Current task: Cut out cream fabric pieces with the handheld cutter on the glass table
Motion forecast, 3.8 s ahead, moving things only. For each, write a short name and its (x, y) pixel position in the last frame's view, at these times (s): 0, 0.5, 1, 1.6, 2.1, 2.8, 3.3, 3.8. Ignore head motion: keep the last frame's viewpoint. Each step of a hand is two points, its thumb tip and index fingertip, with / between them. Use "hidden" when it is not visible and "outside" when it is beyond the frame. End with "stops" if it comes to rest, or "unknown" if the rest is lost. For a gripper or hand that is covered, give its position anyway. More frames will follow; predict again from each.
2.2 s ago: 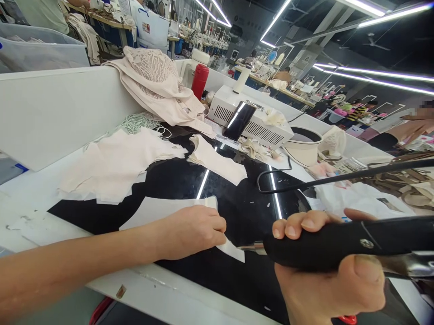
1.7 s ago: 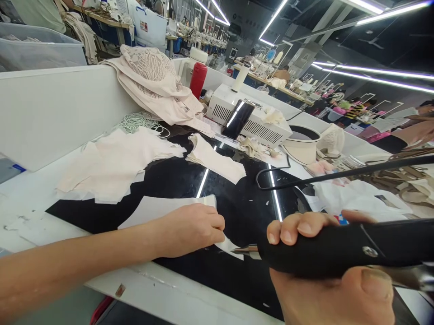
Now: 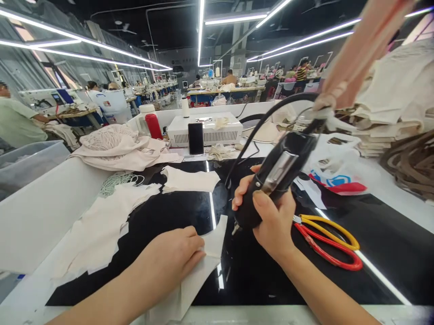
black handheld electric cutter: (275, 178) (257, 175) (246, 178) (247, 178) (245, 184) (250, 190) (227, 175) (247, 192)
cream fabric piece: (197, 269) (193, 267) (189, 267) (188, 268) (187, 271) (190, 272) (190, 262) (189, 253)
left hand: (198, 249)/(194, 261) (214, 258)/(216, 239) (210, 258)/(210, 239) (211, 259)/(212, 240) (211, 258)/(214, 240) (209, 253)/(217, 234) unknown
right hand: (249, 188)/(252, 175) (233, 187)/(238, 186) (220, 192)/(230, 187) (221, 191)/(231, 188) (217, 199)/(226, 193) (215, 207)/(230, 198) (190, 213)/(222, 189) (208, 218)/(235, 203)

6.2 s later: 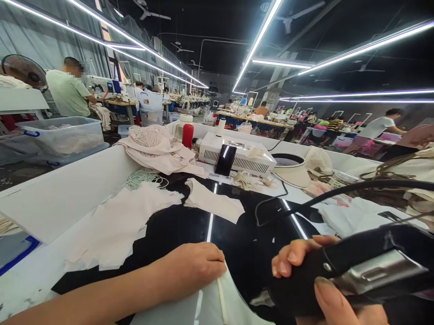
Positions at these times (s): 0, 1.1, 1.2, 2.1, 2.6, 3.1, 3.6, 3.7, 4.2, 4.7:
black handheld electric cutter: (353, 275) (293, 217) (294, 217) (317, 240) (333, 264) (338, 277) (333, 254) (325, 248) (309, 240) (317, 250)
cream fabric piece: (203, 305) (200, 311) (200, 311) (217, 304) (226, 301) (223, 303) (203, 311) (203, 310) (200, 312) (199, 313)
right hand: (306, 257)/(311, 238) (257, 217)/(269, 207) (259, 219)/(271, 208) (284, 234)/(290, 223) (297, 260)/(300, 239) (302, 272)/(303, 249) (296, 253)/(300, 233) (288, 247)/(294, 229) (269, 237)/(283, 225) (277, 245)/(289, 233)

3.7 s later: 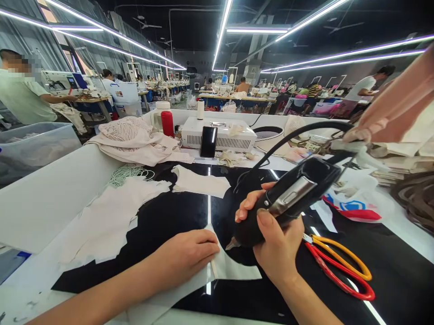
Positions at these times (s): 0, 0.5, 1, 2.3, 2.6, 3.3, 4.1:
black handheld electric cutter: (285, 200) (273, 196) (279, 203) (319, 229) (310, 234) (345, 236) (311, 224)
cream fabric piece: (200, 275) (198, 277) (197, 278) hidden hidden (180, 258) (178, 257)
right hand: (256, 206)/(263, 190) (243, 202)/(254, 189) (248, 207)/(259, 195) (278, 230)/(279, 209) (268, 236)/(268, 217) (294, 241)/(296, 215) (263, 225)/(278, 205)

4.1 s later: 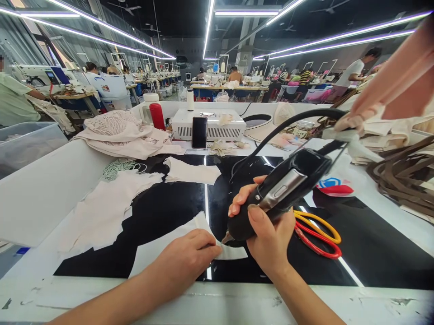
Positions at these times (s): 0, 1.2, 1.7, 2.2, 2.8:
black handheld electric cutter: (278, 192) (279, 175) (295, 161) stops
cream fabric piece: (173, 240) (203, 249) (194, 237) (186, 185) (198, 172)
left hand: (209, 253)/(220, 257) (209, 235)/(213, 237) (205, 205)/(202, 213) (179, 168)/(178, 162) (183, 155)/(181, 154)
right hand: (242, 201)/(256, 183) (255, 194)/(258, 176) (222, 250)/(214, 237) (198, 184)/(199, 185) (212, 159)/(215, 156)

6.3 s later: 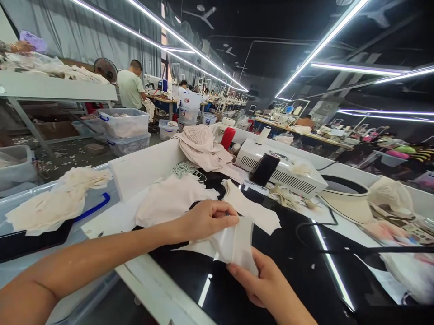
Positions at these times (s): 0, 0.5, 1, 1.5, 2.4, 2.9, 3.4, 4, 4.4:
cream fabric piece: (226, 244) (226, 244) (251, 249) (234, 272) (230, 248) (233, 258) (236, 282) (227, 267) (224, 266)
left hand: (241, 221)/(233, 228) (240, 222)/(231, 227) (250, 244)/(248, 246) (237, 278)/(237, 271) (243, 245)/(225, 250) (234, 283)/(236, 290) (233, 291)/(236, 294) outside outside
right hand: (222, 258)/(229, 266) (224, 267)/(241, 280) (253, 243)/(246, 248) (267, 255)/(248, 242) (259, 266)/(246, 255) (307, 312)/(293, 291) outside (405, 312)/outside outside

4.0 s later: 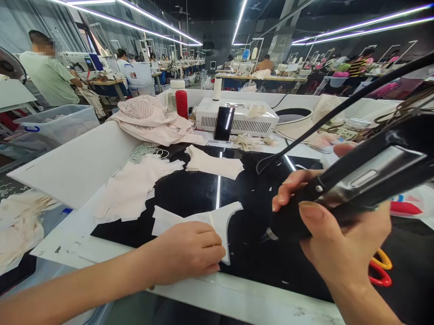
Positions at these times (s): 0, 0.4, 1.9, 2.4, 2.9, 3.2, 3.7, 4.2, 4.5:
black handheld electric cutter: (353, 185) hidden (278, 231) (270, 232) (266, 232) (265, 231) (250, 225) (249, 222) (262, 225)
left hand: (222, 260)/(217, 259) (227, 256)/(222, 265) (224, 246)/(225, 258) (220, 249)/(226, 256) (218, 248)/(223, 254) (217, 249)/(224, 251) (217, 251)/(224, 253) (218, 252)/(225, 256) (220, 253)/(225, 253)
right hand: (297, 195)/(320, 163) (309, 249)/(319, 185) (278, 244)/(309, 192) (277, 245)/(309, 191) (277, 246)/(307, 191) (282, 248)/(307, 192) (275, 240)/(272, 216) (271, 229)/(265, 225) (275, 234)/(298, 192)

